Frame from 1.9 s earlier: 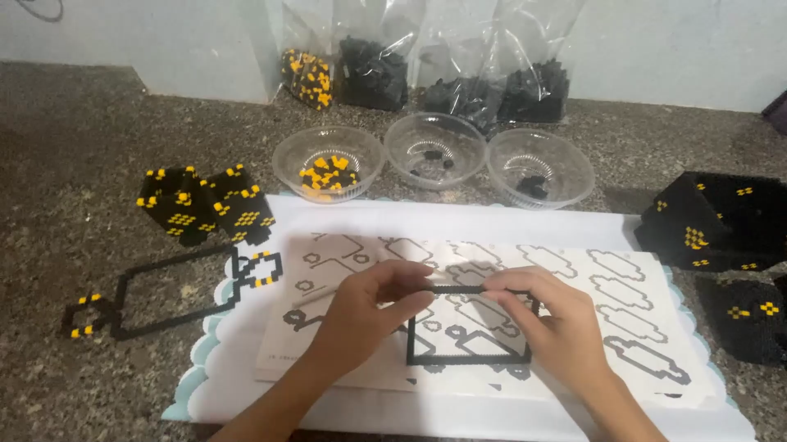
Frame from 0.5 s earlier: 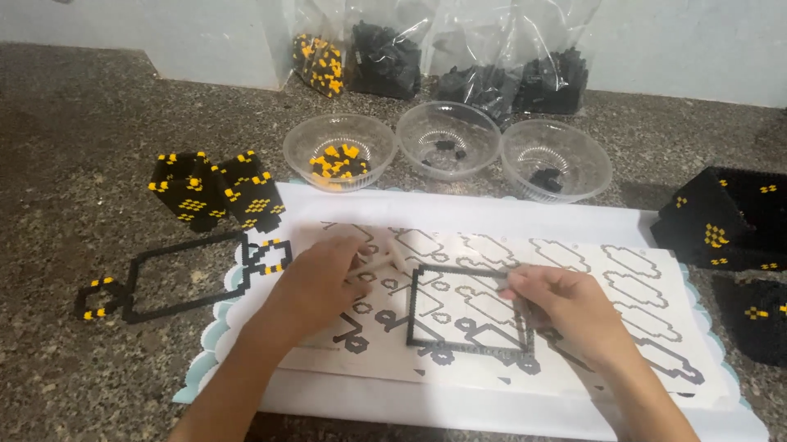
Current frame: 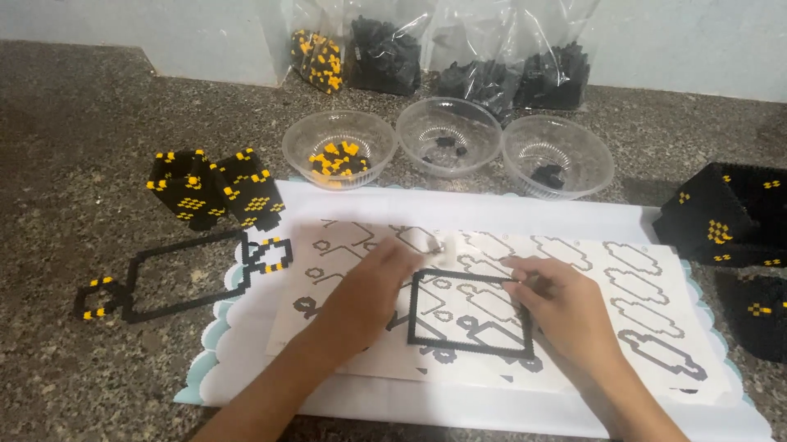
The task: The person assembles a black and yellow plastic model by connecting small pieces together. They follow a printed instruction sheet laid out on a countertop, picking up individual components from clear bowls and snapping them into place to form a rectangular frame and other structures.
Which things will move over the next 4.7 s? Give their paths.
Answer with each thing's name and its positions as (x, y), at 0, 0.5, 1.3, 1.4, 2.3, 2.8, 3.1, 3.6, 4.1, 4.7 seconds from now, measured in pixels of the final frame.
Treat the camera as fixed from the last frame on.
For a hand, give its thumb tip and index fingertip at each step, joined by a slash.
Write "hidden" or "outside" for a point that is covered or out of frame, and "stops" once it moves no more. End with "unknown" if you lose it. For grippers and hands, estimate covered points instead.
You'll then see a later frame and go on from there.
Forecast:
plain black rectangular brick frame: (471, 313) (477, 305) (517, 278) (511, 288) (480, 315) (474, 323) (465, 329) (467, 347) stops
black brick frame with yellow-accented handles: (187, 275) (187, 275) (187, 275) (187, 275) (261, 280) (488, 314) (475, 337) (474, 357) (475, 358) (469, 353)
small white plastic hammer: (427, 247) (393, 271) (342, 307) stops
left hand: (389, 281)/(431, 260) (386, 259)/(392, 245) (288, 300)/(286, 271) (239, 309)/(226, 270) (274, 336)/(298, 294) (502, 357)/(514, 347) (484, 363)/(500, 364) (498, 397)/(500, 388) (502, 397)/(497, 395) (480, 399)/(494, 386)
right hand: (511, 286)/(504, 265) (524, 283)/(523, 250) (578, 245)/(575, 234) (568, 249)/(563, 239) (535, 282)/(516, 263) (552, 248)/(511, 282) (532, 281)/(506, 281) (526, 325)/(500, 302) (523, 320)/(499, 302) (521, 311)/(498, 300)

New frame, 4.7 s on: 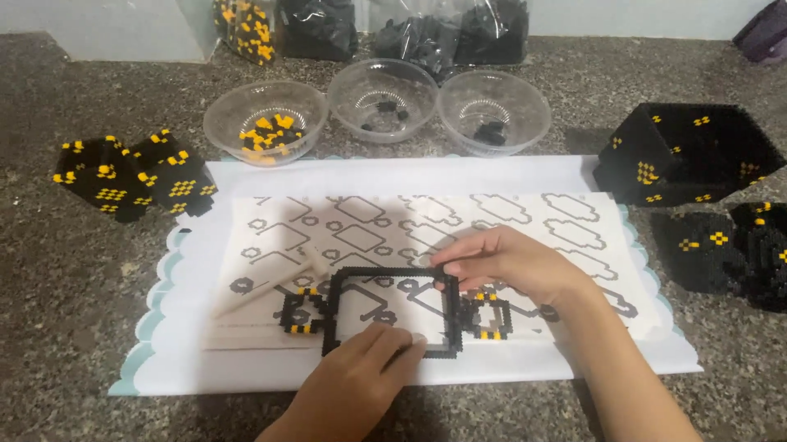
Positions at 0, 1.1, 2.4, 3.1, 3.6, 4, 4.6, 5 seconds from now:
plain black rectangular brick frame: (393, 309) (389, 308) (405, 272) (416, 288) (400, 303) (404, 306) (399, 310) (400, 303)
black brick frame with yellow-accented handles: (393, 316) (388, 314) (402, 283) (415, 296) (398, 310) (402, 312) (397, 315) (398, 307)
left hand: (406, 358)/(420, 344) (403, 355)/(413, 342) (340, 252)/(353, 231) (364, 272)/(357, 240) (354, 270)/(349, 257) (353, 268)/(349, 260) (351, 268)/(344, 265) (350, 264)/(344, 254)
right hand: (448, 270)/(428, 262) (450, 278)/(429, 260) (466, 248)/(453, 231) (472, 263)/(451, 239) (463, 276)/(446, 260) (474, 275)/(457, 262) (471, 286)/(453, 269) (466, 286)/(448, 259)

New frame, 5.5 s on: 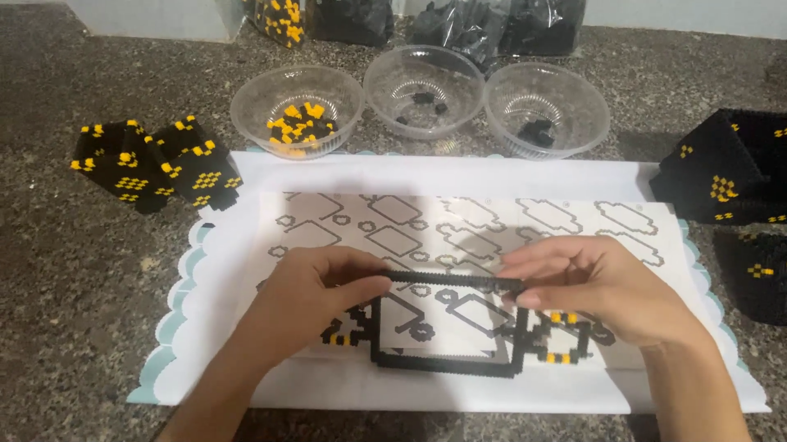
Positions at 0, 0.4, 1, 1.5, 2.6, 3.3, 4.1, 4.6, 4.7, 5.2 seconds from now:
plain black rectangular brick frame: (448, 322) (429, 298) (402, 249) (434, 225) (443, 185) (447, 191) (440, 198) (434, 196) (432, 195) (257, 199)
black brick frame with yellow-accented handles: (448, 328) (429, 301) (402, 250) (434, 227) (443, 187) (447, 193) (440, 201) (434, 197) (432, 197) (257, 202)
left hand: (384, 287)/(389, 275) (365, 260)/(370, 258) (324, 218)/(331, 209) (230, 168)/(338, 181) (344, 237)/(346, 218) (351, 240)/(351, 222) (358, 240)/(364, 233) (353, 233)/(363, 228) (352, 231)/(364, 224) (170, 261)/(183, 247)
right hand: (524, 304)/(502, 268) (538, 243)/(503, 262) (485, 280)/(531, 312) (507, 263)/(489, 244) (515, 244)/(503, 251) (523, 247)/(532, 281) (516, 249)/(532, 284) (520, 239)/(500, 247) (509, 247)/(539, 290) (490, 258)/(463, 233)

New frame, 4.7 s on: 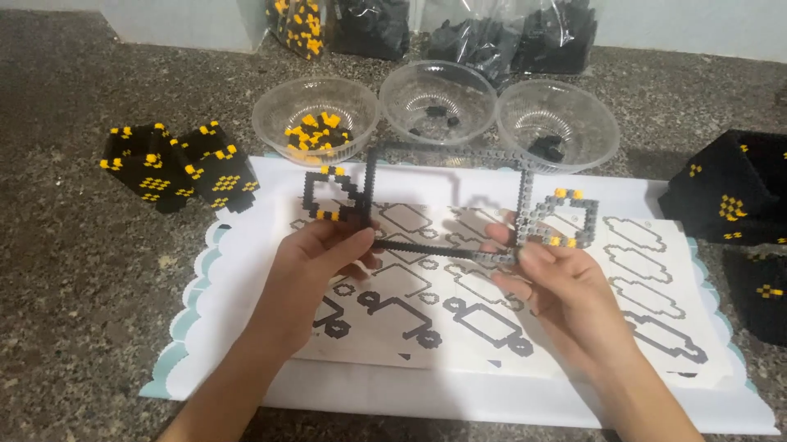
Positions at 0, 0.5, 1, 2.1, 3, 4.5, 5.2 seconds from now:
plain black rectangular brick frame: (445, 204) (275, 201) (54, 272) (49, 284) (50, 291) stops
black brick frame with yellow-accented handles: (445, 205) (275, 204) (54, 275) (49, 287) (52, 294) stops
left hand: (367, 235)/(377, 230) (190, 258)/(203, 246) outside outside (282, 323)/(278, 283) (322, 205)/(341, 187) (313, 212)/(347, 193)
right hand: (519, 257)/(548, 300) (500, 267)/(473, 242) (519, 248)/(497, 243) (544, 230)/(520, 234) (540, 232)/(518, 233) (559, 220)/(543, 225) (556, 225)/(535, 226)

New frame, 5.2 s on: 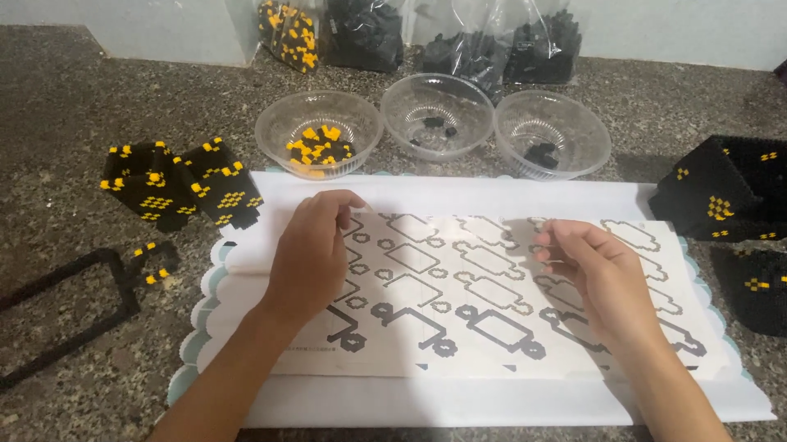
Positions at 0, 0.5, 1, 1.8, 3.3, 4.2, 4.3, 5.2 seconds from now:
left hand: (325, 228)/(359, 207) (341, 221)/(362, 205) (328, 212)/(348, 196) (338, 212)/(356, 198) (326, 206)/(342, 188) (343, 206)/(360, 193) (352, 204)/(360, 188) (393, 247)/(375, 195)
right hand: (562, 231)/(540, 233) (555, 230)/(535, 242) (552, 235)/(534, 240) (542, 238)/(529, 245) (533, 242)/(521, 252) (510, 94)/(499, 97) (465, 106)/(455, 107) (443, 185)/(451, 201)

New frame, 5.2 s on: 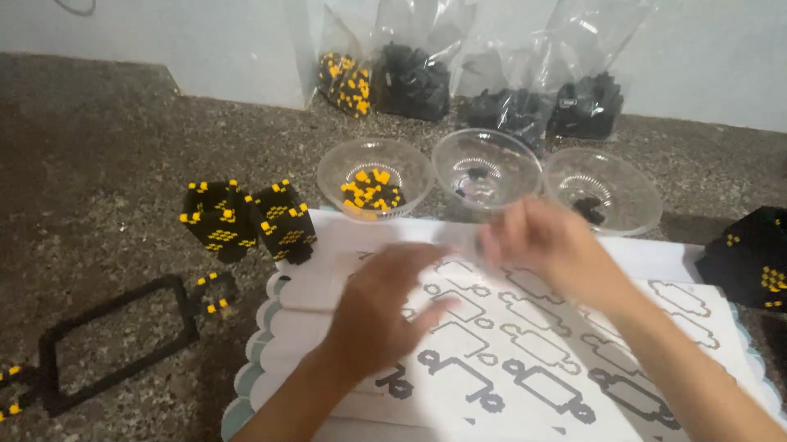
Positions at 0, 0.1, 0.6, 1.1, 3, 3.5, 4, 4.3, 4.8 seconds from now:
small black brick piece: hidden hidden (543, 370) (547, 353) hidden hidden hidden hidden hidden
left hand: (456, 301)/(445, 252) (487, 341)/(498, 303) (521, 371)/(538, 357) (476, 339)/(487, 324) unknown
right hand: (503, 243)/(513, 260) (513, 324)/(543, 328) (538, 388)/(576, 385) (549, 365)/(580, 361) (602, 251)/(591, 251) (614, 198)/(596, 187) (577, 199)/(589, 203) (576, 194)/(598, 214) (617, 192)/(607, 166)

